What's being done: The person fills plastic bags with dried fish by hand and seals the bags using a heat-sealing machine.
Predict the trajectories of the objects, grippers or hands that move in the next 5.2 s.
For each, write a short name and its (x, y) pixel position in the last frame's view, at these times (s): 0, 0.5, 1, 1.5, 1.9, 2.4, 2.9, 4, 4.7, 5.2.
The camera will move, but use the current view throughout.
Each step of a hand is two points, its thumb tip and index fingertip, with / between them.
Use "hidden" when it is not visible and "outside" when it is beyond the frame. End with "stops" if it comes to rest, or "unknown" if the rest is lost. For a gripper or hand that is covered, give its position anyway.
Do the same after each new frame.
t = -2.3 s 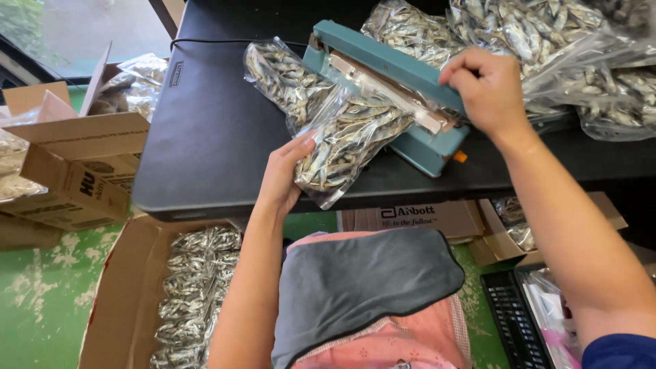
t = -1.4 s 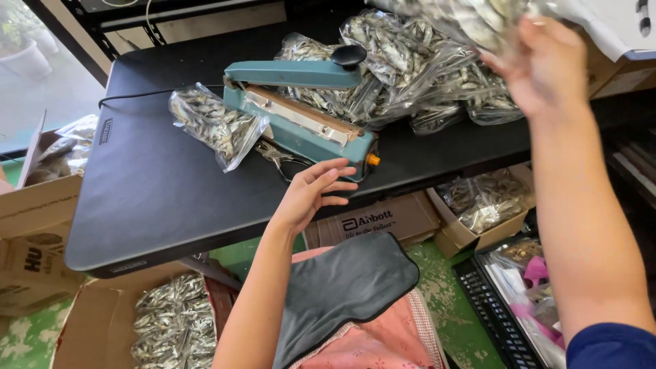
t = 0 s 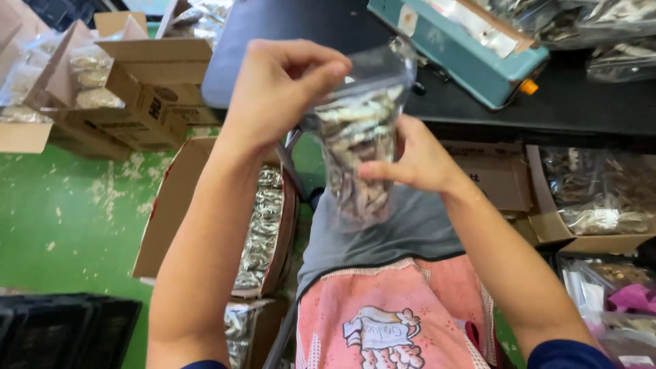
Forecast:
clear bag of dried fish: (361, 144) (348, 210) (348, 211) (367, 176) (384, 182) (350, 202) (355, 189) (346, 210) (350, 201) (350, 190)
gray and yellow cloth: (384, 234) (384, 234) (384, 234) (384, 234) (405, 221) (371, 213) (365, 214) (371, 234) (374, 206) (376, 222)
left hand: (347, 70)/(350, 68) (338, 196)/(336, 192) (341, 179)/(337, 182) (348, 166)/(346, 170) (370, 172)/(391, 171) (365, 168)/(357, 165) (358, 163)/(363, 155) (400, 171)/(403, 170) (351, 167)/(352, 166) (331, 161)/(333, 166)
right hand: (357, 169)/(357, 125) (348, 217)/(355, 178) (345, 197)/(361, 191) (461, 182)/(466, 161) (496, 222)/(499, 229) (353, 206)/(368, 197) (361, 162)/(368, 150) (356, 225)/(352, 223) (350, 162)/(373, 144) (386, 178)/(375, 158)

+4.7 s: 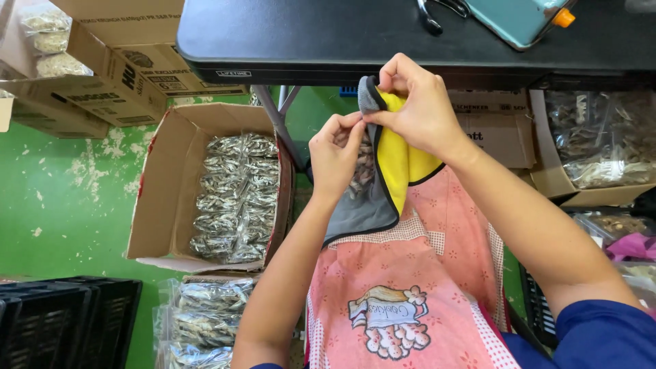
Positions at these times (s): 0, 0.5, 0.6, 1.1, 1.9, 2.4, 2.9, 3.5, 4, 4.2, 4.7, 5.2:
clear bag of dried fish: (360, 164) (359, 151) (361, 152) (375, 153) (370, 165) (338, 204) (342, 185) (341, 168) (340, 170) (347, 183) stops
gray and yellow cloth: (381, 169) (382, 186) (385, 189) (388, 187) (410, 181) stops
left hand: (362, 124)/(363, 123) (339, 119)/(341, 124) (341, 119)/(342, 125) (358, 125)/(357, 133) (383, 138)/(382, 135) (358, 168)/(341, 153) (358, 211)/(360, 181) (414, 177)/(397, 168) (360, 203)/(342, 198) (363, 214)/(361, 168) (366, 218)/(365, 172) (366, 218)/(365, 172)
right hand: (361, 117)/(390, 93) (401, 136)/(388, 113) (403, 133)/(391, 120) (438, 147)/(431, 116) (388, 139)/(392, 142) (374, 181)/(370, 177) (351, 168)/(351, 148) (298, 189)/(309, 177) (313, 169)/(315, 164) (375, 171)/(374, 159) (377, 185)/(384, 187) (368, 173)/(370, 174)

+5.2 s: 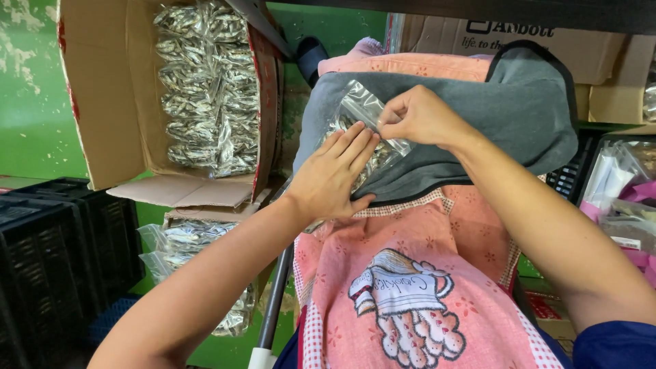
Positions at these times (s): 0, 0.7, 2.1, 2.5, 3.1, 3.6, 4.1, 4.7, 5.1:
clear bag of dried fish: (354, 150) (356, 156) outside outside outside outside outside outside outside
left hand: (371, 199)/(377, 137) (378, 198)/(380, 134) outside outside outside outside outside outside outside
right hand: (380, 133)/(384, 133) (355, 107)/(355, 108) unknown

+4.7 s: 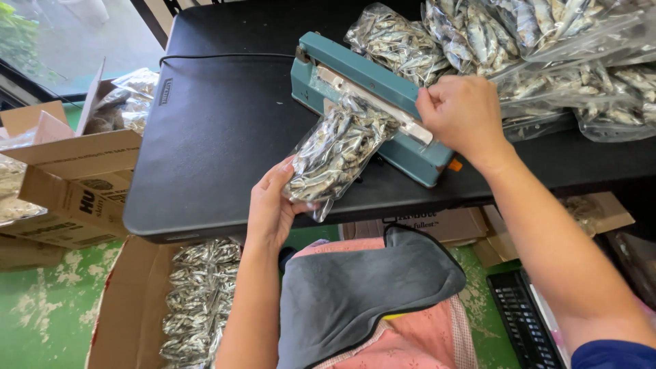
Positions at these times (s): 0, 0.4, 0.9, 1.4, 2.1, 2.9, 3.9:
clear bag of dried fish: (340, 150) (350, 169) (518, 181) outside hidden hidden hidden
bunch of clear bags of dried fish: hidden hidden hidden hidden hidden (191, 286) (195, 265)
left hand: (289, 167)/(297, 158) (294, 199)/(301, 179) (436, 171)/(454, 160) (619, 162)/(611, 150) (370, 222)/(399, 246) (173, 335)/(184, 327) (205, 262)/(203, 269)
right hand: (421, 95)/(447, 118) (434, 81)/(441, 79) (606, 184)/(602, 188) outside (354, 275)/(348, 298) (214, 312)/(212, 301) (200, 289)/(203, 274)

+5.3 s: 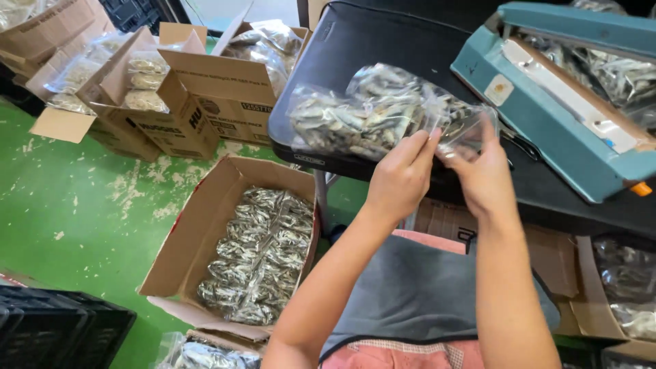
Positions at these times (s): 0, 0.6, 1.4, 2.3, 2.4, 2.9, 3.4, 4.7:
bunch of clear bags of dried fish: (379, 113) (407, 86) stops
clear bag of dried fish: hidden hidden hidden (238, 273) (238, 273) (238, 273) (236, 273) (379, 96)
clear bag of dried fish: hidden hidden hidden (225, 292) (225, 292) (224, 292) (224, 292) (327, 131)
left hand: (431, 149)/(436, 134) (394, 155)/(410, 141) (256, 252)/(256, 249) (245, 288)/(252, 296) (247, 287)/(249, 309) (247, 293)/(251, 307) (246, 285)/(252, 289) (382, 160)/(381, 159)
right hand: (440, 150)/(481, 113) (481, 129)/(483, 115) (272, 242)/(271, 232) (270, 256)/(271, 247) (272, 255)/(272, 247) (272, 257)/(272, 249) (274, 257)/(273, 248) (467, 87)/(477, 68)

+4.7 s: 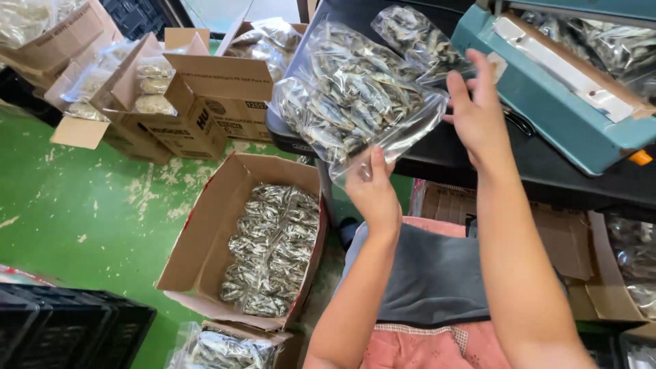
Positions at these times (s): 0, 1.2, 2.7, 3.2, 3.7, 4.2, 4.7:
clear bag of dried fish: (369, 87) (402, 168) (402, 168) (402, 168) hidden hidden hidden
clear bag of dried fish: (320, 125) (379, 150) (397, 255) (379, 268) (383, 284) (387, 279) (388, 275)
left hand: (375, 151)/(376, 150) (384, 176)/(372, 136) (397, 207)/(393, 210) (392, 267)/(388, 253) (398, 302)/(399, 274) (387, 336)/(384, 300) (384, 339)/(380, 313)
right hand: (454, 72)/(465, 52) (413, 176)/(431, 103) (403, 239)/(424, 237) (404, 260)/(393, 235) (400, 277)/(384, 253) (344, 278)/(342, 270) (349, 287)/(352, 279)

